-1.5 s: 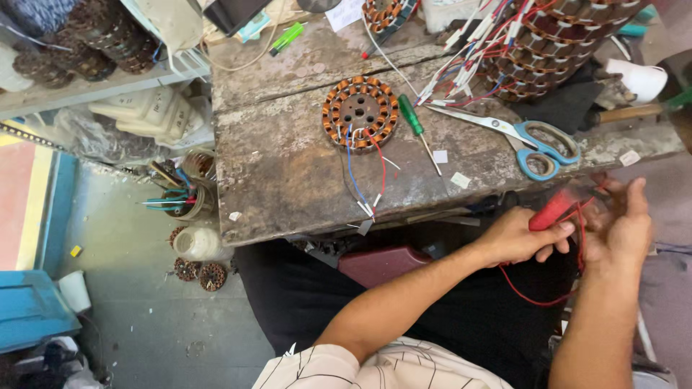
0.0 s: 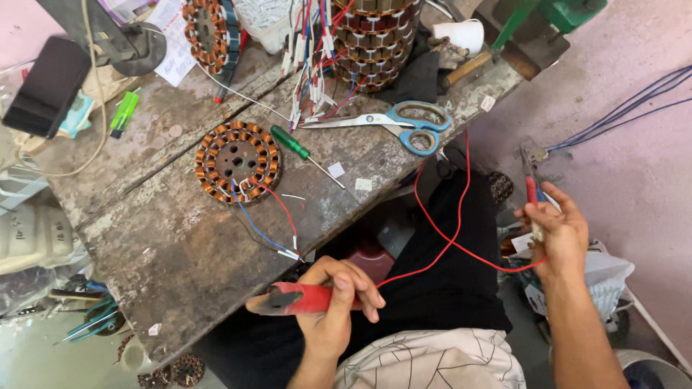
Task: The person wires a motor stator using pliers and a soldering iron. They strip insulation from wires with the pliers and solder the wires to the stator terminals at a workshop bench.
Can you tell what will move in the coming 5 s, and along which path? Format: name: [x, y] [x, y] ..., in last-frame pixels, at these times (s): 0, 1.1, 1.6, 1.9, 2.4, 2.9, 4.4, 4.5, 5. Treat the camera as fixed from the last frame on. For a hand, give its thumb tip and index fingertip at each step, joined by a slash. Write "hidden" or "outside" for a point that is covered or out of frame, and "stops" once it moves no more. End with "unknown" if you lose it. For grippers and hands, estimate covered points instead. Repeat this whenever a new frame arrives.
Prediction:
red-handled soldering iron: [308, 299] [278, 255] [255, 268] [279, 305] [328, 324] [297, 323] [354, 244] [374, 236] [356, 242]
blue and red handled pliers: [531, 189] [293, 298] [266, 316] [284, 343] [318, 356] [284, 351] [226, 339] [236, 329] [243, 292]
copper-wound stator with lead wires: [238, 162] [238, 162] [238, 162] [238, 162] [238, 180] [232, 169] [243, 172] stops
left hand: [342, 278]/[356, 284] [291, 348]/[291, 251] [235, 322]/[275, 263] [282, 359]/[323, 307] [342, 373]/[357, 347] [329, 370]/[325, 367] [258, 328]/[257, 340] [264, 328]/[272, 328] [259, 311]/[240, 294]
right hand: [526, 207]/[540, 185] [325, 329]/[317, 256] [354, 300]/[344, 274] [340, 256]/[344, 226] [282, 203]/[170, 198] [227, 224]/[186, 140] [342, 277]/[341, 267] [347, 271]/[351, 273] [313, 264]/[310, 273]

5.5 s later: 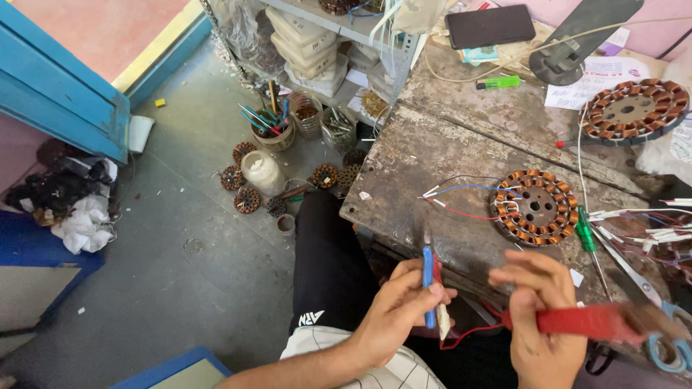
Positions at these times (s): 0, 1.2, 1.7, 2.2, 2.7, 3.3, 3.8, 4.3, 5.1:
red-handled soldering iron: [584, 322] [544, 236] [537, 232] [538, 233] [542, 244] [638, 278] outside outside [636, 264]
blue and red handled pliers: [430, 267] [429, 261] [427, 261] [429, 260] [428, 251] [428, 228] [427, 221] [428, 228] [431, 241]
left hand: [435, 287]/[446, 287] [438, 277]/[447, 273] [437, 277]/[445, 279] [439, 275]/[447, 281] [443, 271]/[447, 273] [437, 254]/[440, 254] [433, 245]/[441, 239] unknown
right hand: [516, 290]/[505, 281] [489, 225]/[476, 217] [483, 220]/[471, 212] [482, 223]/[469, 214] [490, 237]/[479, 228] [622, 292]/[652, 299] outside outside [630, 302]/[660, 299]

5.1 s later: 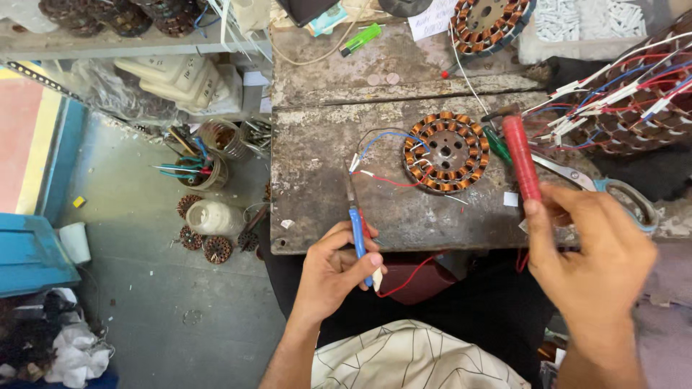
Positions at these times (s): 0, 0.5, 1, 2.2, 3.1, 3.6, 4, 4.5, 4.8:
red-handled soldering iron: [523, 164] [539, 153] [478, 176] [474, 178] [483, 179] [480, 186] [484, 188] [482, 193] [477, 193]
blue and red handled pliers: [358, 225] [348, 234] stops
left hand: [376, 257]/[374, 250] [371, 263]/[369, 258] stops
right hand: [532, 201]/[551, 188] [525, 181]/[554, 168] [480, 208]/[494, 171] [474, 210]/[485, 177] [477, 209]/[495, 178] [482, 217]/[497, 184] [484, 220]/[500, 186] [481, 224]/[497, 193] [478, 224]/[494, 192]

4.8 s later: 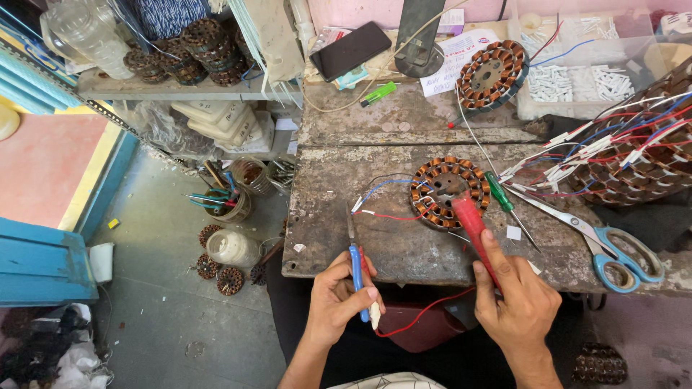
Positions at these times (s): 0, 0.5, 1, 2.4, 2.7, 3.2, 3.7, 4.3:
red-handled soldering iron: [475, 231] [474, 231] [488, 235] [473, 229] [473, 229] [473, 229] [483, 235] [487, 236]
right hand: [477, 261]/[489, 231] [475, 262]/[487, 230] [480, 261]/[499, 235] [473, 260]/[485, 230] [473, 260]/[485, 229] [475, 260]/[487, 230] [484, 267]/[499, 237] [487, 264]/[503, 232]

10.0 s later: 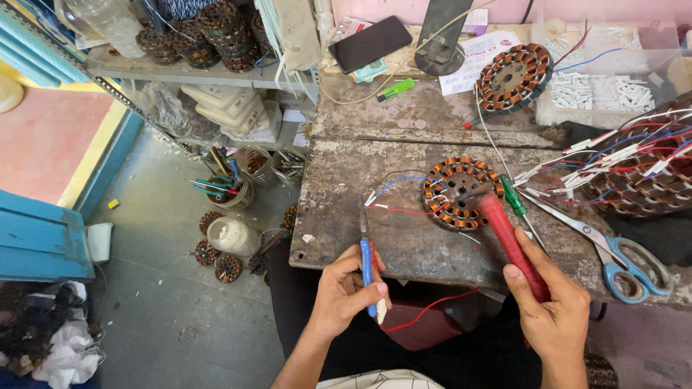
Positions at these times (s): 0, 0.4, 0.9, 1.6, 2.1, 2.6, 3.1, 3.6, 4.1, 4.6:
red-handled soldering iron: [506, 237] [505, 236] [505, 236] [519, 232] [496, 232] [495, 232] [495, 232] [550, 231] [497, 223] [490, 224]
right hand: [505, 268]/[526, 233] [505, 267]/[525, 233] [504, 267]/[525, 233] [512, 261]/[538, 230] [491, 258]/[513, 228] [489, 260]/[512, 229] [489, 258]/[511, 227] [530, 260]/[552, 241] [489, 249]/[514, 220] [483, 249]/[506, 220]

